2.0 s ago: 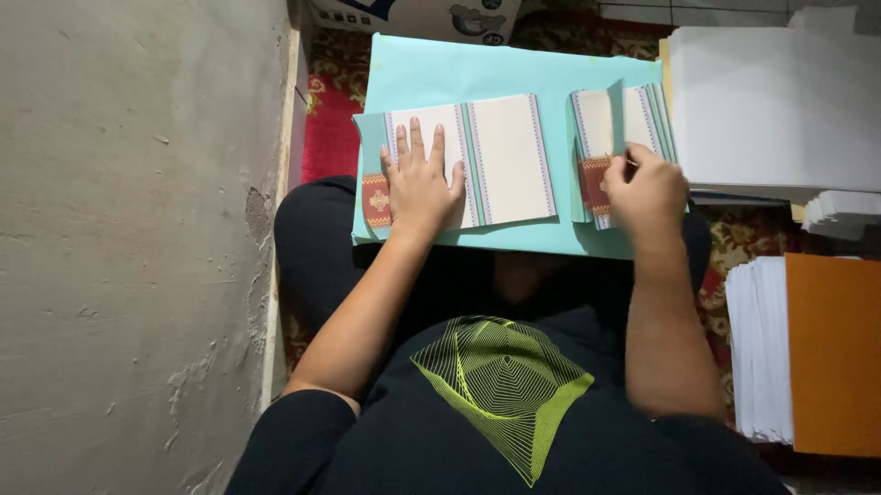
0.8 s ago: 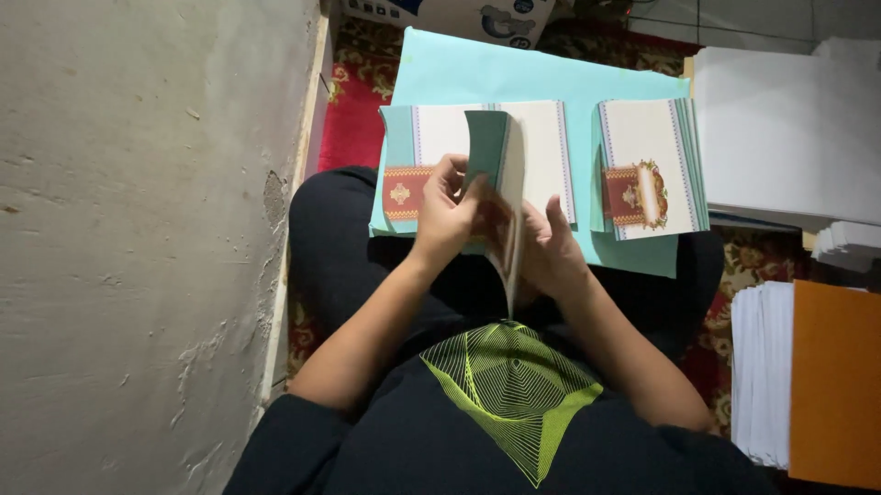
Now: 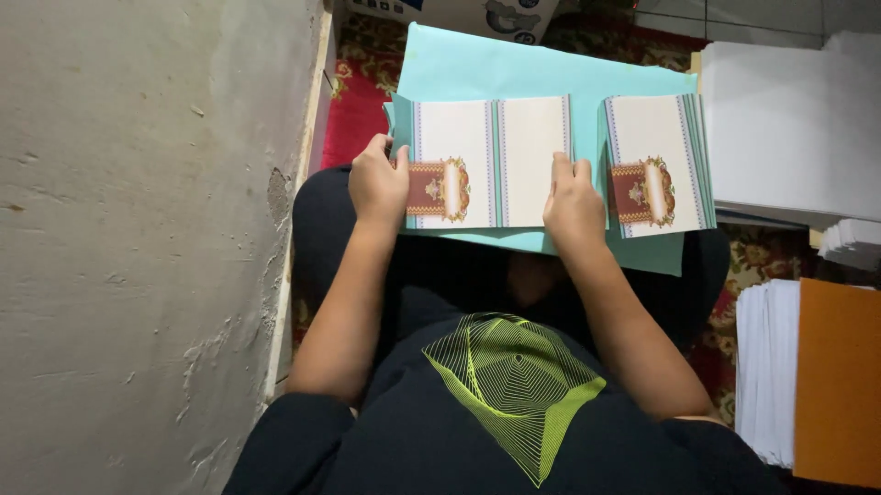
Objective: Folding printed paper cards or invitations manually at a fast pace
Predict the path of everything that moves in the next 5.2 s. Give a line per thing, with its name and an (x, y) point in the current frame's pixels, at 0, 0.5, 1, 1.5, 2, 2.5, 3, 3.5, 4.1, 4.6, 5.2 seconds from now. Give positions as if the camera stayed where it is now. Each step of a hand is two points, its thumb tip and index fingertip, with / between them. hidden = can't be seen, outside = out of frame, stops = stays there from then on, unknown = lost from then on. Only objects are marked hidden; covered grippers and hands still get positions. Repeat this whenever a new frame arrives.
printed invitation card: (654, 165) (654, 165) (654, 165) (654, 165) (654, 165) (654, 165) (654, 165) (654, 165) (661, 162) (658, 165) (515, 167)
left hand: (404, 149)/(395, 146) (405, 153)/(394, 152) (406, 159)/(396, 133) (452, 164)/(433, 131) (452, 166)/(430, 129) (448, 167)/(428, 131) (451, 134)/(428, 101) (452, 131)/(435, 97) (443, 140)/(452, 107) (449, 139)/(464, 113) (479, 186)/(475, 165)
right hand: (560, 187)/(557, 158) (559, 189)/(559, 154) (472, 194)/(486, 149) (472, 188)/(486, 143) (478, 179)/(489, 140) (472, 151)/(486, 112) (480, 186)/(490, 146) (484, 165)/(496, 129) (610, 193)/(639, 181) (663, 185)/(669, 184) (577, 198)/(578, 179)

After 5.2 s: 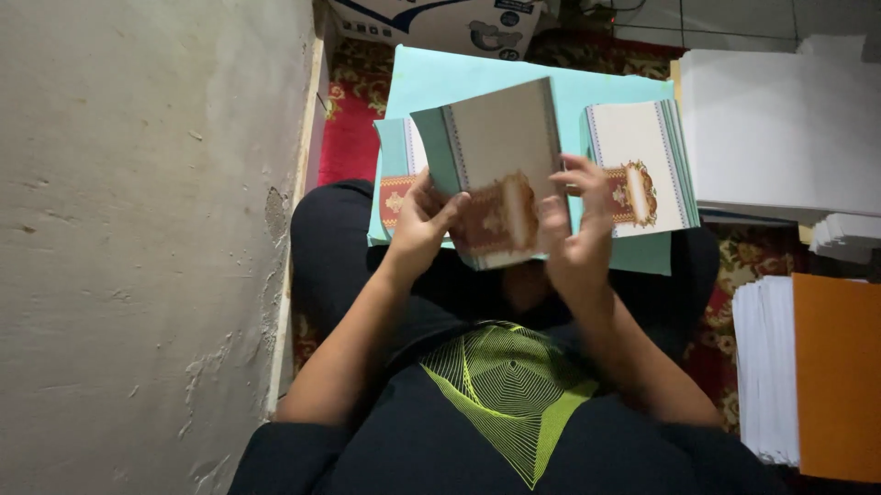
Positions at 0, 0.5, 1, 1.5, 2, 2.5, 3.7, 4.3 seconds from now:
printed invitation card: (496, 173) (500, 187) (472, 174) (471, 170) (473, 170) (466, 171) stops
left hand: (464, 193)/(459, 173) (460, 197)/(450, 185) (405, 175)/(390, 169) (409, 175)/(393, 173) (408, 175)/(391, 169) (436, 170)/(410, 132) (443, 163)/(413, 133) (442, 155)/(409, 123)
right hand: (553, 198)/(554, 181) (516, 206)/(522, 172) (543, 187)/(548, 150) (546, 183)/(546, 157) (473, 198)/(472, 169) (460, 200)/(467, 156) (460, 155)/(471, 120) (463, 149)/(471, 114)

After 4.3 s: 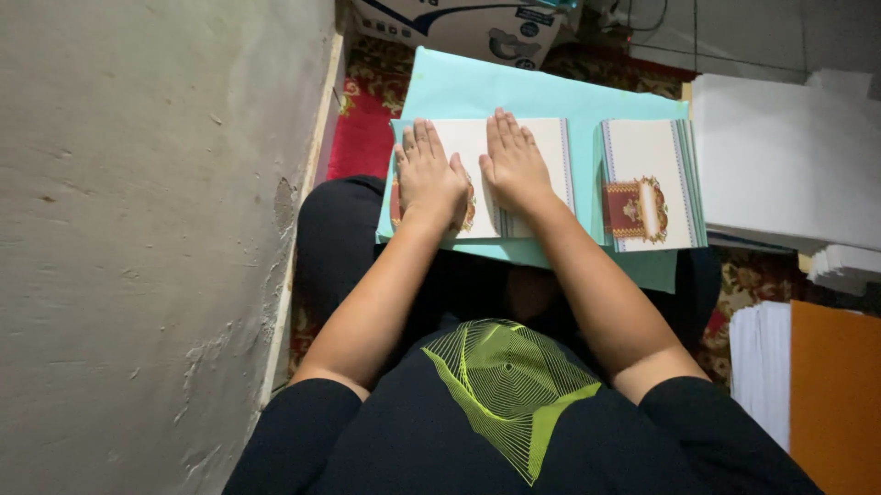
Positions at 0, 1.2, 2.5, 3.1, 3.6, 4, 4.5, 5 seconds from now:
printed invitation card: (482, 179) (503, 175) (453, 151) (453, 151) (453, 151) hidden hidden hidden
printed invitation card: (650, 184) (650, 184) (660, 180) (538, 182) (526, 213) (500, 180) (490, 175) (490, 176)
left hand: (459, 159)/(428, 125) (476, 156)/(455, 122) (467, 160)/(470, 134) (515, 216)/(502, 185) (510, 184)/(495, 189) (427, 164)/(416, 165) stops
right hand: (481, 154)/(490, 121) (488, 162)/(493, 128) (665, 215)/(673, 219) (603, 212)/(612, 194) (530, 219)/(534, 187) (572, 197)/(609, 158) (568, 182)/(568, 159) (481, 189)/(498, 160)

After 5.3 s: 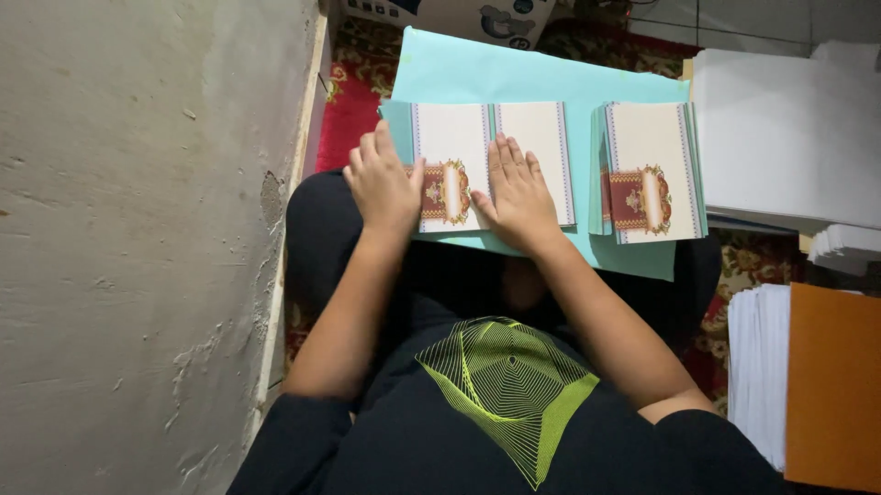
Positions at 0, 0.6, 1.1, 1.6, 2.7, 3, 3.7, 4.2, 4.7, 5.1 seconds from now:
printed invitation card: (652, 172) (652, 172) (652, 172) (652, 172) (652, 172) (652, 172) (652, 172) (652, 172) (657, 163) (537, 159)
left hand: (419, 162)/(385, 123) (551, 450)/(538, 448) (489, 185)/(483, 170) (456, 165)/(442, 127) (446, 129)/(408, 94) (445, 129)/(406, 95) (463, 188)/(452, 149) (469, 185)/(459, 144) (455, 180)/(456, 162) (527, 211)/(514, 156)
right hand: (470, 193)/(490, 146) (476, 186)/(490, 140) (484, 188)/(488, 142) (469, 145)/(478, 107) (479, 193)/(486, 150) (467, 138)/(480, 99) (478, 178)/(486, 139) (577, 170)/(582, 161) (643, 180)/(647, 186) (507, 228)/(511, 227)

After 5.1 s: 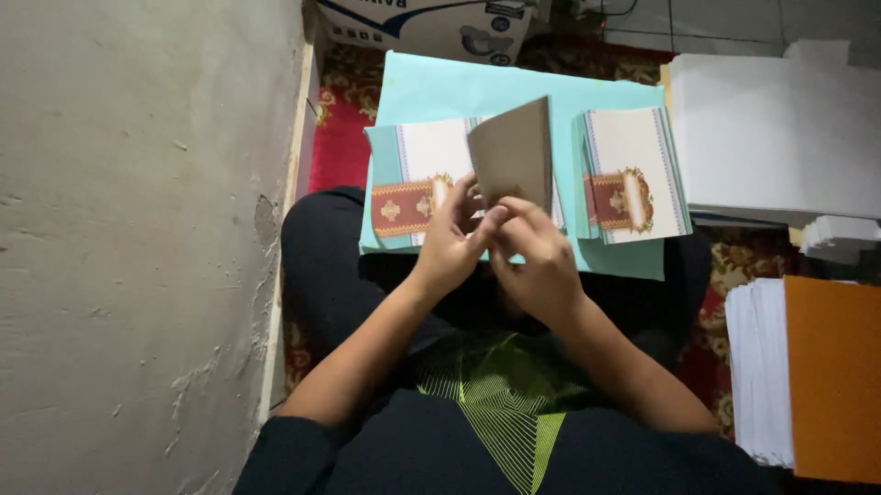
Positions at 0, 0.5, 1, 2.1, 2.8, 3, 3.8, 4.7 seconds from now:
printed invitation card: (512, 165) (491, 198) (464, 203) (468, 175) stops
left hand: (508, 216)/(493, 164) (433, 216)/(427, 182) (455, 188)/(443, 170) (402, 172)/(389, 166) (394, 169)/(349, 127) (432, 173)/(419, 146) (437, 180)/(421, 145) (437, 161)/(405, 128)
right hand: (491, 234)/(494, 233) (504, 212)/(508, 210) (542, 232)/(529, 237) (464, 205)/(470, 165) (472, 200)/(474, 160) (471, 200)/(473, 161) (461, 203)/(468, 165) (452, 175)/(462, 136)

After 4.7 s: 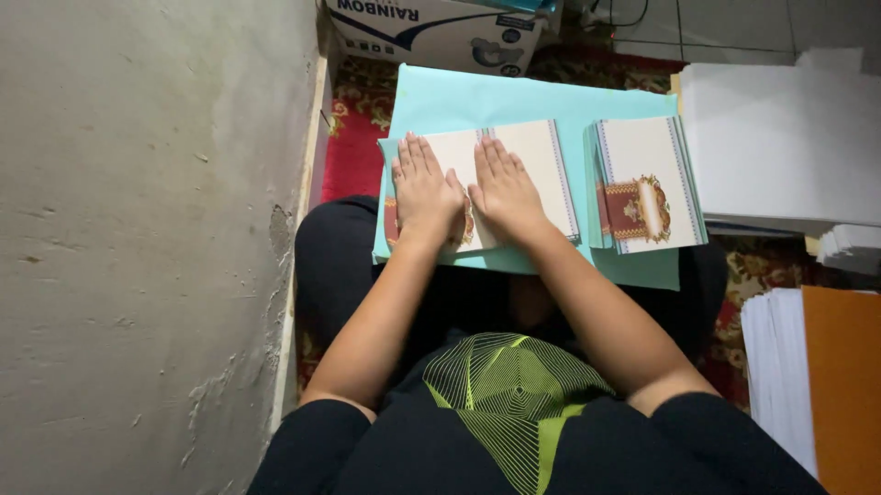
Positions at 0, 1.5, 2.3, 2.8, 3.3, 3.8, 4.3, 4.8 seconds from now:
stack of unfolded invitation cards: (479, 193) (484, 171) (494, 182) (486, 194) (481, 192) (483, 193) stops
left hand: (453, 174)/(421, 142) (404, 180)/(391, 170) (423, 184)/(413, 186) (431, 187)/(418, 182) (431, 184)/(417, 143) (455, 183)/(445, 150) (450, 190)/(443, 155) (451, 191)/(455, 171)
right hand: (467, 187)/(477, 148) (551, 173)/(551, 146) (561, 179)/(573, 154) (511, 188)/(526, 156) (477, 201)/(480, 164) (474, 170)/(481, 135) (601, 200)/(600, 194) (630, 199)/(641, 195)

